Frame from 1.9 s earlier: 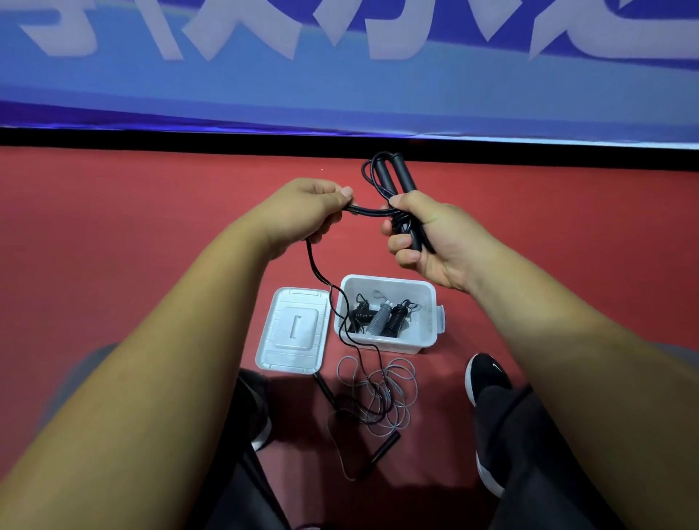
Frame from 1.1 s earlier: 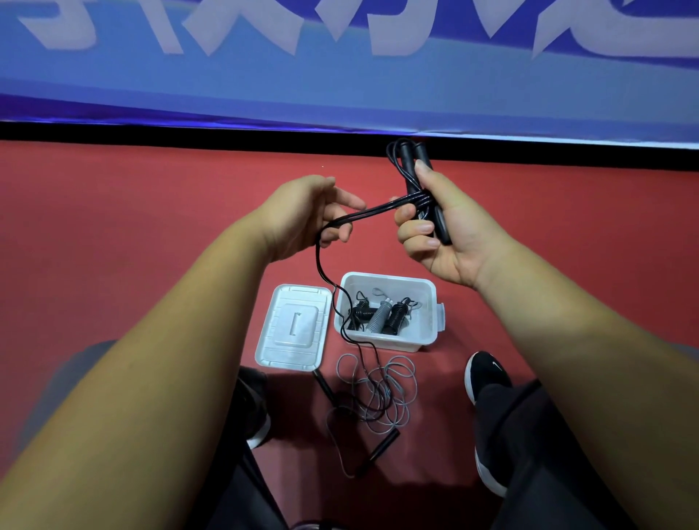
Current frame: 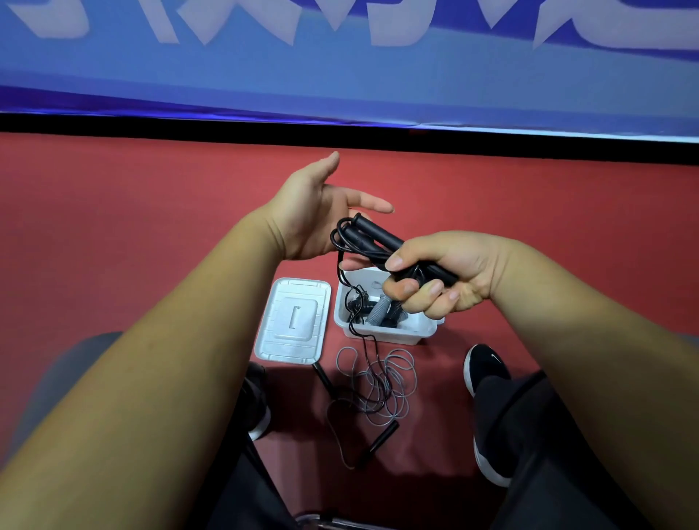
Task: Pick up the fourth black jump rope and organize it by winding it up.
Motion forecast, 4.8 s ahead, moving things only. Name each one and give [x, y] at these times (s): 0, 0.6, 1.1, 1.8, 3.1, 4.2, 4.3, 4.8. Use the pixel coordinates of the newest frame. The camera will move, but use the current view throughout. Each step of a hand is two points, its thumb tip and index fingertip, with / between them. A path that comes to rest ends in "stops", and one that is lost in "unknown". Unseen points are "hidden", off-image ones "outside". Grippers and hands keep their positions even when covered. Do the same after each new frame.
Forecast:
black jump rope: [388, 251] [380, 283] [395, 250] [403, 229] [419, 222] [435, 201] [434, 203] [433, 209]
left hand: [346, 156]/[389, 217] [373, 177]/[387, 225] [351, 248]/[360, 249] [357, 227]/[356, 233] [344, 136]/[372, 202] [351, 181]/[375, 230] [344, 190]/[371, 223] [358, 222]/[374, 227]
right hand: [387, 273]/[373, 282] [382, 308]/[384, 310] [388, 270]/[398, 272] [401, 190]/[396, 236] [416, 193]/[399, 221] [430, 177]/[429, 199] [426, 181]/[425, 204] [421, 189]/[415, 213]

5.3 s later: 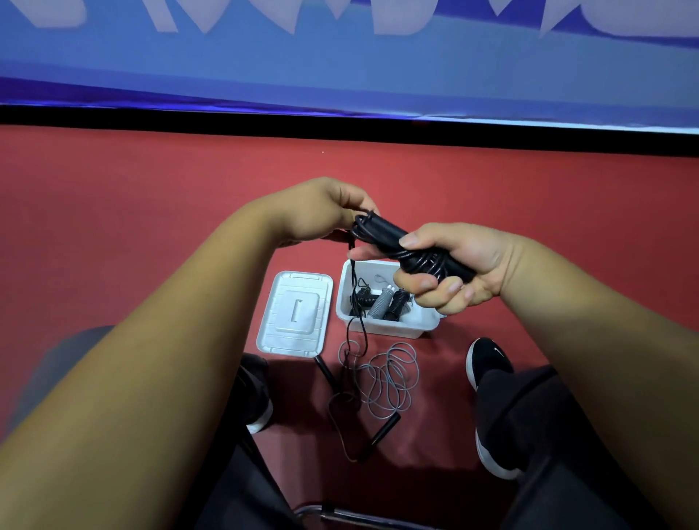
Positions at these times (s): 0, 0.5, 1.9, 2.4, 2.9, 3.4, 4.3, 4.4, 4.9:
black jump rope: [410, 252] [404, 285] [418, 219] [415, 218] [425, 210] [437, 202] [397, 270] [397, 274] [403, 236]
left hand: [354, 227]/[372, 229] [376, 232]/[389, 229] [379, 222]/[372, 216] [374, 239]/[363, 246] [361, 229]/[360, 230] [366, 225]/[371, 214] [363, 221]/[369, 216] [363, 220]/[370, 213] [367, 239]/[371, 221]
right hand: [398, 251]/[361, 275] [389, 291]/[392, 305] [412, 194]/[409, 225] [404, 197]/[405, 220] [416, 189]/[404, 215] [430, 183]/[422, 206] [379, 265]/[373, 269] [377, 267]/[372, 267] [397, 203]/[392, 229]

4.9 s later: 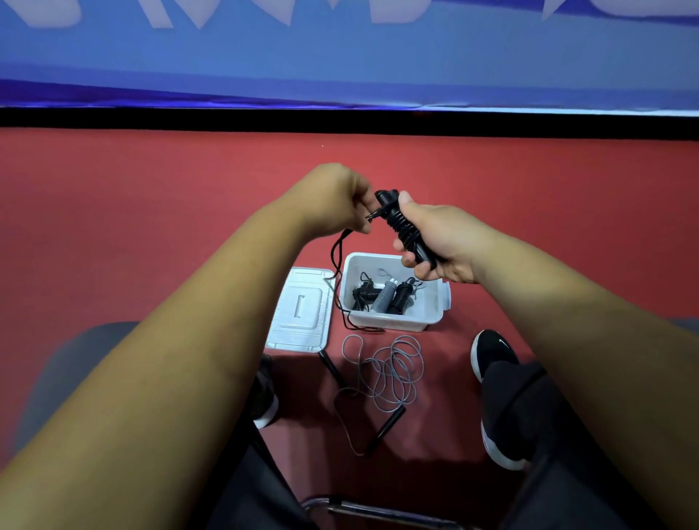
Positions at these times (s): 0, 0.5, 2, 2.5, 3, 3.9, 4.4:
black jump rope: [404, 228] [412, 214] [401, 225] [397, 220] [401, 220] [416, 212] [425, 204]
left hand: [367, 232]/[371, 214] [392, 216]/[367, 218] [389, 174]/[383, 202] [385, 177]/[383, 197] [367, 152]/[377, 190] [367, 235]/[372, 221] [355, 230]/[369, 231]
right hand: [397, 194]/[392, 221] [416, 170]/[403, 215] [392, 198]/[378, 218] [396, 199]/[383, 224] [397, 203]/[386, 224] [408, 182]/[404, 212] [414, 175]/[409, 206]

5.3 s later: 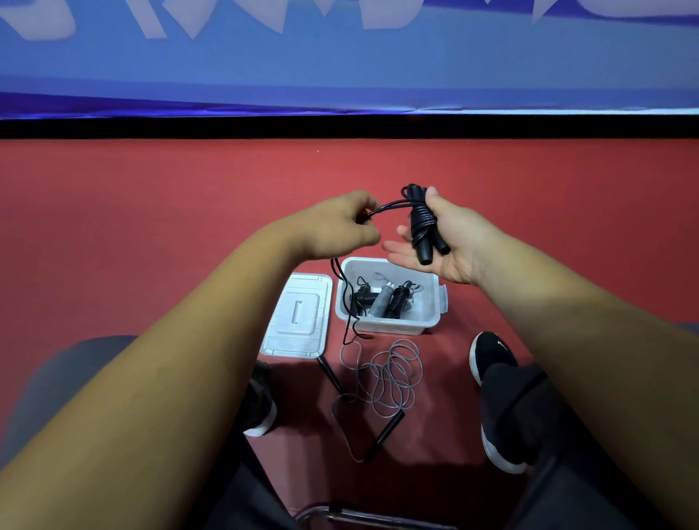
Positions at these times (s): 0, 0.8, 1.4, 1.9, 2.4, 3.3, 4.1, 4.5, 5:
black jump rope: [423, 223] [412, 232] [411, 234] [415, 221] [430, 218] [430, 200] [392, 275] [406, 259] [403, 228]
left hand: [376, 232]/[382, 213] [417, 274]/[384, 191] [343, 188]/[372, 206] [351, 241]/[346, 248] [366, 231]/[370, 216] [345, 195]/[360, 203] [352, 221]/[361, 221] [356, 233]/[374, 226] [359, 225]/[356, 233]
right hand: [421, 190]/[403, 221] [420, 207]/[399, 230] [406, 204]/[393, 238] [402, 192]/[404, 223] [422, 185]/[418, 218] [420, 169]/[417, 191] [363, 268]/[360, 271] [378, 254]/[388, 260] [389, 187]/[389, 220]

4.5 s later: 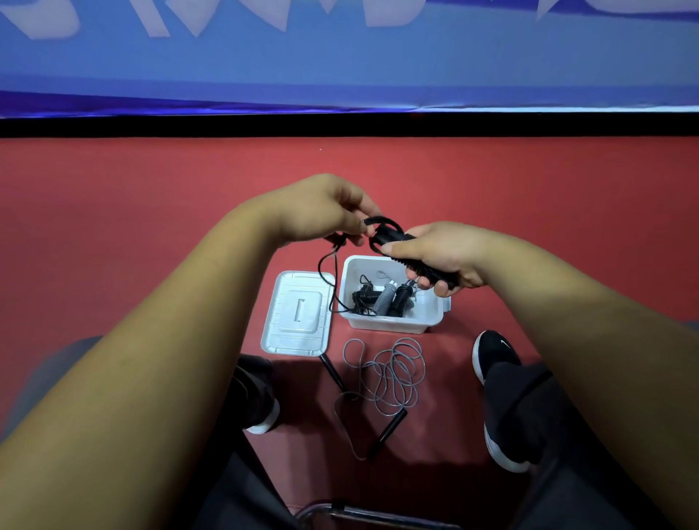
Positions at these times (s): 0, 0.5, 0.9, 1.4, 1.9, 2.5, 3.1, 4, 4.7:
black jump rope: [410, 257] [407, 226] [416, 212] [412, 217] [396, 255] [407, 269] [407, 245] [416, 230] [416, 231]
left hand: [360, 231]/[377, 224] [362, 223]/[359, 230] [364, 229]/[380, 215] [359, 239]/[363, 237] [348, 230]/[361, 234] [356, 225]/[372, 220] [373, 247]/[350, 246] [367, 241]/[369, 234] [354, 246]/[367, 244]
right hand: [381, 252]/[392, 258] [392, 184]/[392, 217] [413, 166]/[404, 215] [405, 193]/[395, 219] [374, 232]/[356, 271] [379, 250]/[382, 265] [388, 217]/[389, 234] [399, 191]/[392, 229] [400, 202]/[392, 238]

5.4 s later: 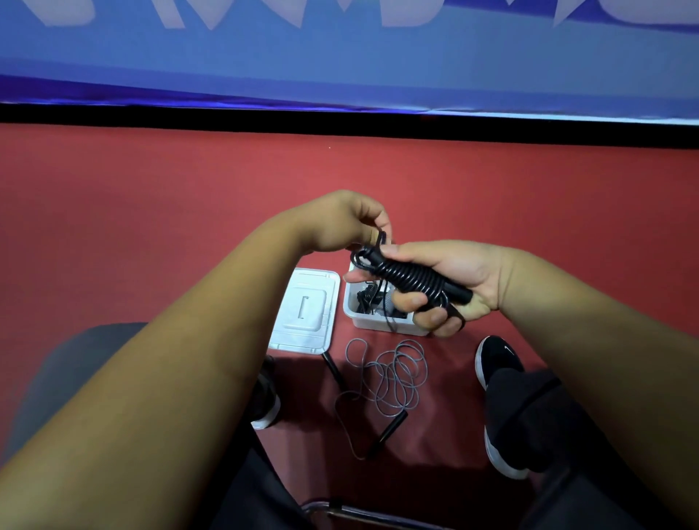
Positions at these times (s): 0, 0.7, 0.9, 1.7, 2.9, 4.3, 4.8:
black jump rope: [411, 279] [409, 293] [410, 294] [425, 270] [427, 243] [410, 281] [413, 286]
left hand: [372, 243]/[382, 244] [375, 236]/[392, 232] [371, 233]/[391, 231] [373, 203]/[382, 227] [402, 249]/[400, 237] [373, 251]/[388, 243] [379, 236]/[387, 230]
right hand: [380, 253]/[352, 288] [372, 278]/[381, 302] [373, 278]/[381, 298] [391, 263]/[397, 262] [406, 202]/[405, 239] [387, 263]/[364, 289] [383, 269]/[383, 292]

